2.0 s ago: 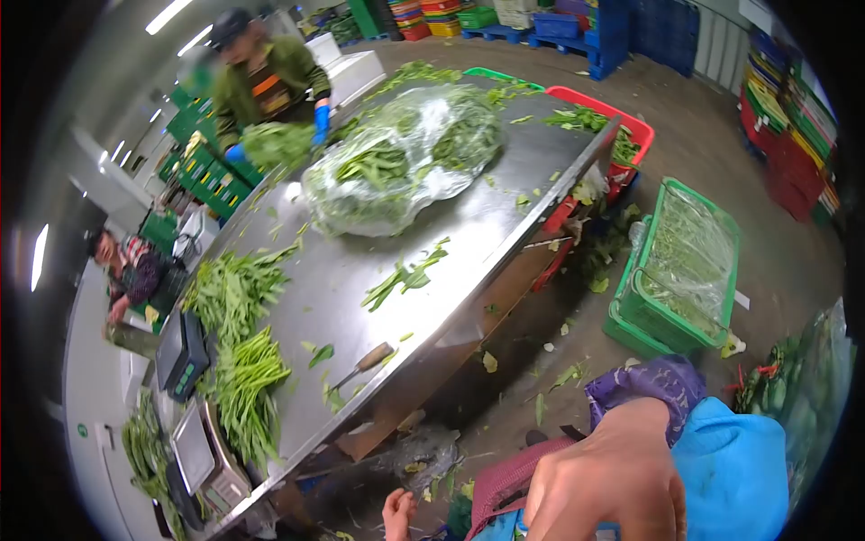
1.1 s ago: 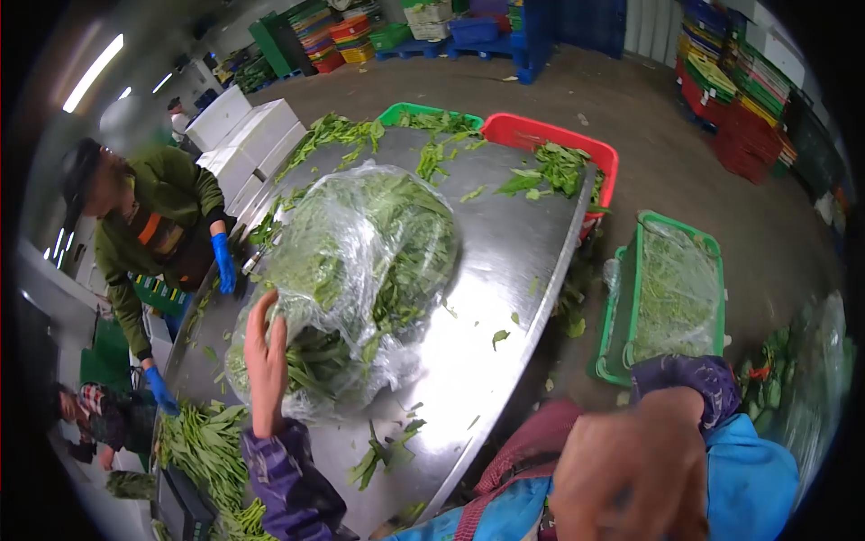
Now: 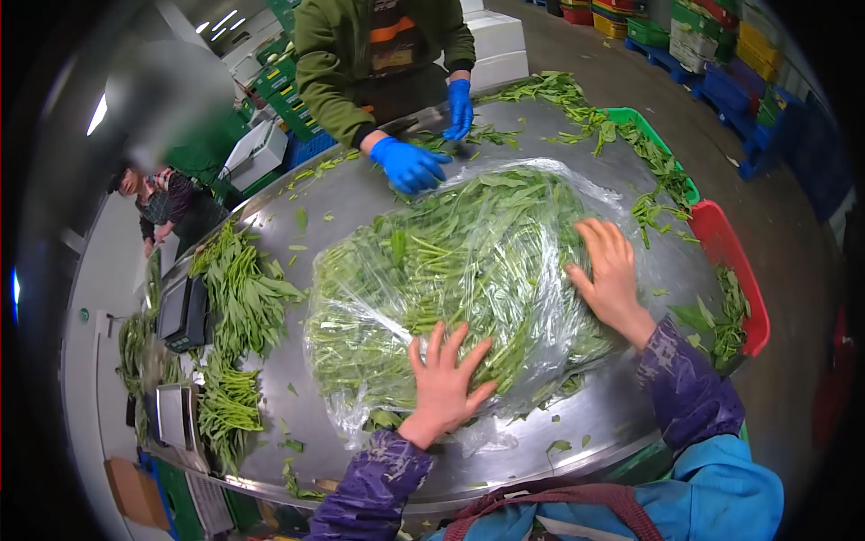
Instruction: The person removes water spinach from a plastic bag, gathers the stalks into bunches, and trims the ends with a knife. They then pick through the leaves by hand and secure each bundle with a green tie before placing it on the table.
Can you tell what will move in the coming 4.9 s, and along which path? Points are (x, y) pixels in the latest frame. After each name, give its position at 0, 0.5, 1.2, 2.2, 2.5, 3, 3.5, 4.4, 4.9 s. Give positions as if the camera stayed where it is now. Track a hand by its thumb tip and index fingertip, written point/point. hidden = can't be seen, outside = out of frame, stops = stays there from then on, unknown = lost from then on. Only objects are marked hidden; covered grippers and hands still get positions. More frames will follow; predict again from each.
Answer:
clear plastic bag: (459, 298) (449, 279) (313, 367) (473, 471) (464, 466) (447, 499) (416, 499) (590, 423) (604, 398)
large pile of water spinach: (453, 291) (453, 290) (473, 299) (473, 299) (473, 299) (473, 299) (473, 299) (473, 299) (483, 299)
left hand: (486, 380)/(481, 340) (377, 306)/(370, 304) (72, 361)/(63, 311) outside/(391, 521) (400, 519)/(394, 490) (377, 495)/(374, 479) (354, 540)/(356, 524) (532, 441)/(521, 424) (543, 425)/(530, 401)
right hand: (570, 267)/(581, 229) (489, 290)/(485, 261) (490, 492)/(482, 475) (608, 448)/(618, 422) (626, 486)/(640, 458) (564, 537)/(551, 529) (478, 526)/(471, 505) (655, 384)/(648, 376) (636, 326)/(636, 308)

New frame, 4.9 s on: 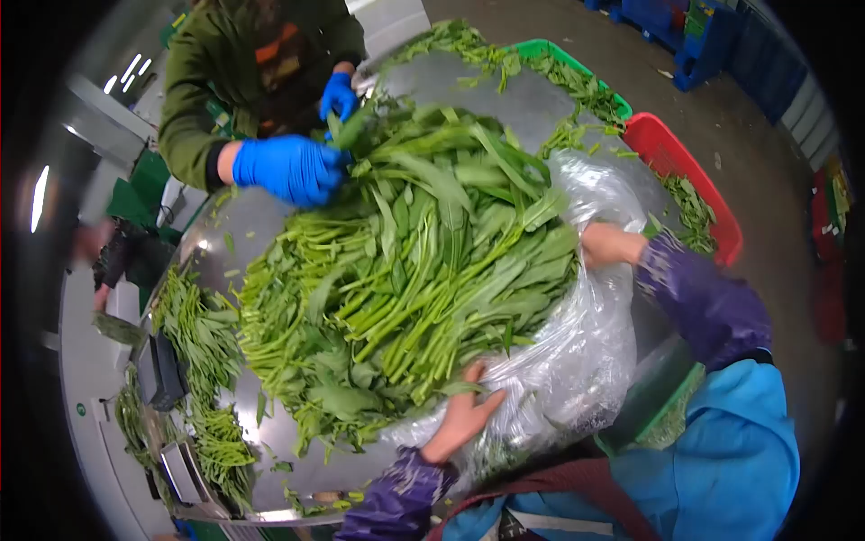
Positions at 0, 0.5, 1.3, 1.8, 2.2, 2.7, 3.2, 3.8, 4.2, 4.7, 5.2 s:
clear plastic bag: (568, 345) (528, 379) (500, 343) (529, 317) (537, 240) (557, 200) stops
large pile of water spinach: (406, 270) (400, 272) (380, 246) (381, 255) (373, 272) stops
handful of loose spinach leaves: (374, 504) (374, 504) (374, 504) (477, 456) (482, 452) (499, 455) (428, 365) (645, 180) (551, 195) (573, 200) hidden
left hand: (500, 393)/(482, 369) (412, 406)/(405, 391) (383, 349)/(380, 334) (386, 370)/(388, 362) (415, 424)/(406, 404) (478, 461)/(476, 449) (405, 372)/(405, 347) (440, 433)/(441, 417) (448, 448)/(450, 439) (457, 471)/(458, 462) (463, 472)/(463, 457)
right hand: (585, 258)/(581, 238) (518, 295)/(517, 284) (519, 225)/(512, 217) (500, 435)/(477, 433) (573, 174)/(567, 169) (548, 198)/(540, 192) (492, 399)/(464, 344) (640, 192)/(635, 200) (574, 203)/(563, 210) (573, 251)/(555, 243) (534, 372)/(505, 339)

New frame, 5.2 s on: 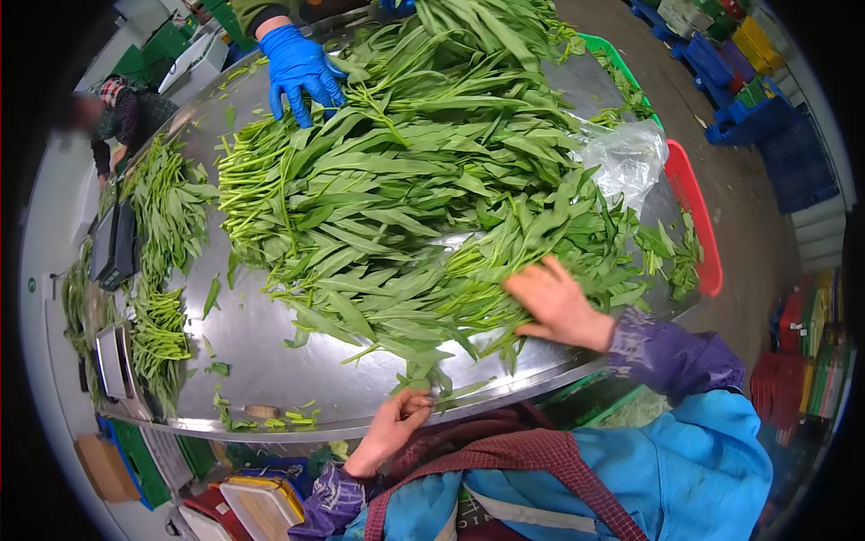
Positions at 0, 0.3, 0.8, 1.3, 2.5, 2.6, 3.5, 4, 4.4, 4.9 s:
curved knife with wooden handle: (254, 410) (254, 410) (254, 410) (254, 410) hidden hidden hidden (502, 352) (532, 336) (592, 289)
bunch of water spinach: (541, 264) (541, 264) (529, 246) (568, 257) (251, 438) (234, 448) (220, 419) (323, 392) (472, 360) (500, 351)
left hand: (426, 411)/(428, 394) (428, 413)/(429, 396) (435, 412)/(436, 396) (419, 404)/(420, 386) (159, 457)/(150, 425) (164, 473)/(154, 447) (134, 424)/(129, 398) (258, 337)/(316, 281) (518, 352)/(524, 320) (543, 332)/(535, 303)
right hand: (529, 319)/(516, 274) (619, 177)/(629, 142) (513, 282)/(469, 252) (577, 282)/(565, 235) (481, 340)/(484, 315) (367, 358)/(367, 342) (277, 415)/(277, 396) (480, 380)/(470, 355) (557, 348)/(559, 333) (600, 308)/(605, 295)

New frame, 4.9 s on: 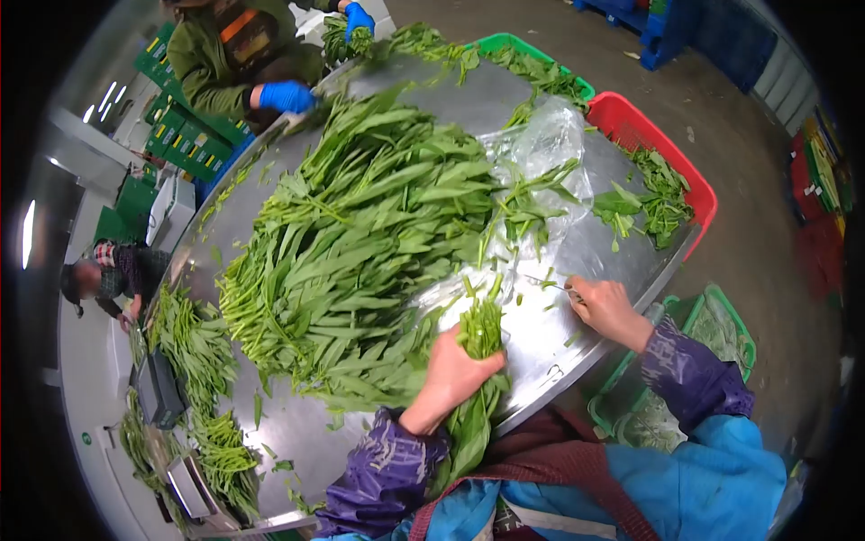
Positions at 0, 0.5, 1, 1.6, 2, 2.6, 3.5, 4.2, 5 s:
curved knife with wooden handle: (557, 285) (513, 324) (497, 331) (473, 343) hidden hidden hidden (503, 392) (503, 392)
bunch of water spinach: (476, 379) (470, 374) (457, 380) (469, 389) (411, 380) (447, 295) (537, 302) (471, 303) (477, 325)
left hand: (504, 350)/(492, 327) (493, 347)/(463, 296) (480, 358)/(466, 333) (487, 364)/(473, 334) (424, 348)/(414, 321) (484, 222)/(468, 207) (560, 364)/(533, 303) (449, 338)/(441, 290) (419, 363)/(449, 315)
right hand: (571, 299)/(571, 286) (483, 361)/(484, 329) (488, 362)/(480, 355) (512, 315)/(505, 311) (521, 355)/(514, 343) (546, 303)/(519, 240) (559, 305)/(520, 294) (527, 391)/(521, 373) (588, 289)/(584, 274)

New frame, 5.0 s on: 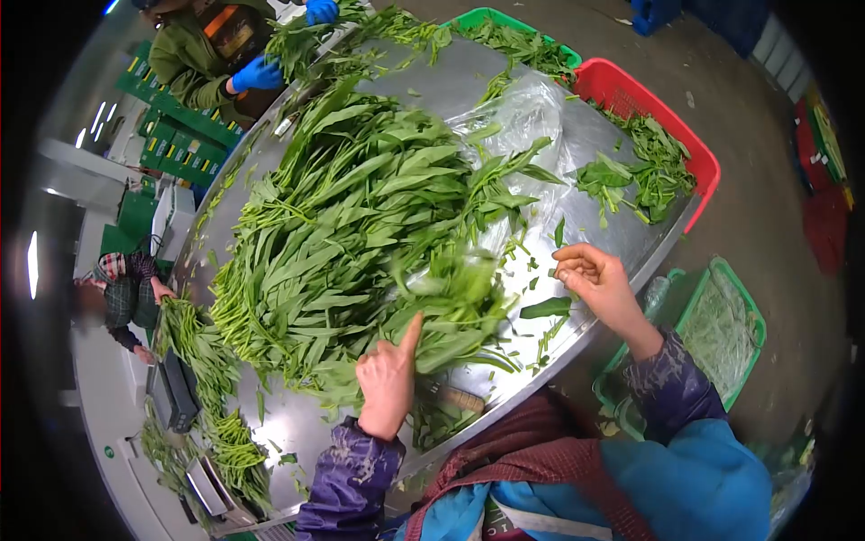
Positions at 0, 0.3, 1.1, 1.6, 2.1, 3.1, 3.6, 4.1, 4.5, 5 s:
bunch of water spinach: (446, 318) (446, 322) (463, 339) (470, 341) (470, 345) (448, 340) (445, 332) (438, 339) (445, 338) (445, 339)
leafy water spinach sprigs: hidden hidden (508, 238) (512, 216) (494, 198) (522, 239) (529, 247) (567, 223) (552, 250) (494, 256)
left hand: (390, 359)/(415, 310) (385, 371)/(402, 317) (394, 378)/(419, 328) (396, 387)/(424, 338) (399, 381)/(426, 337) (392, 392)/(386, 337) (393, 388)/(370, 340) (390, 396)/(371, 349) (386, 397)/(380, 348) (385, 390)/(387, 342)
right hand: (561, 276)/(557, 260) (516, 302)/(521, 281) (521, 235)/(520, 229) (537, 220)/(534, 212) (518, 211)/(522, 199) (534, 264)/(541, 257) (537, 253)/(526, 230) (558, 204)/(546, 202) (530, 221)/(527, 217) (477, 259)/(474, 248)

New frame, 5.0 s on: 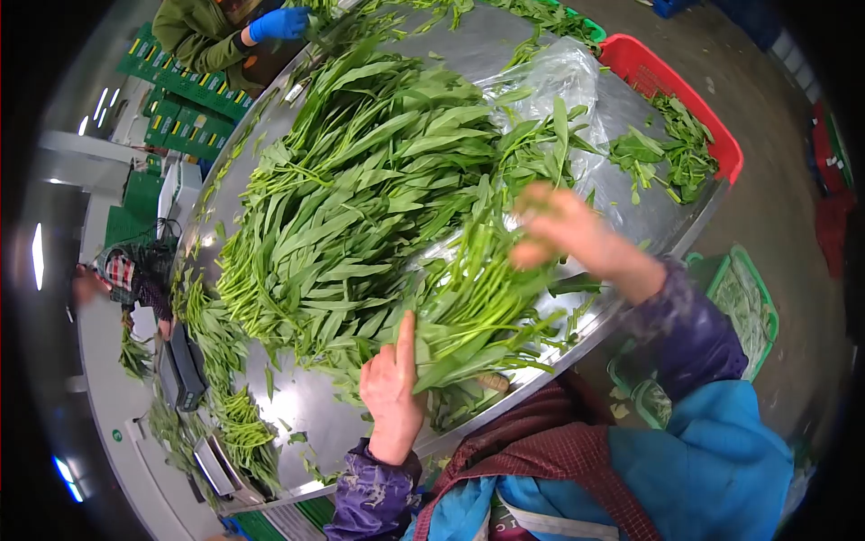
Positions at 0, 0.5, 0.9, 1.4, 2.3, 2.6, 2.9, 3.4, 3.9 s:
bunch of water spinach: (476, 314) (442, 312) (458, 313) (458, 315) (428, 348) (422, 354) (430, 349) (418, 349) (416, 355)
leafy water spinach sprigs: (538, 223) (562, 200) (591, 164) (564, 172) (558, 220) (543, 172) (438, 339) (495, 310) (518, 226)
left hand: (408, 369)/(413, 317) (424, 364)/(394, 327) (436, 364)/(407, 327) (429, 373)/(409, 334) (442, 401)/(436, 366) (431, 418)/(437, 382) (439, 423)/(447, 386) (431, 420)/(440, 385) (426, 428)/(439, 393)
right hand: (521, 225)/(516, 214) (546, 236)/(532, 181) (567, 176)/(551, 162) (559, 180)/(544, 174) (543, 219)/(533, 193) (526, 194)/(517, 184) (472, 339)/(473, 301) (469, 343)/(464, 315) (500, 283)/(498, 243)

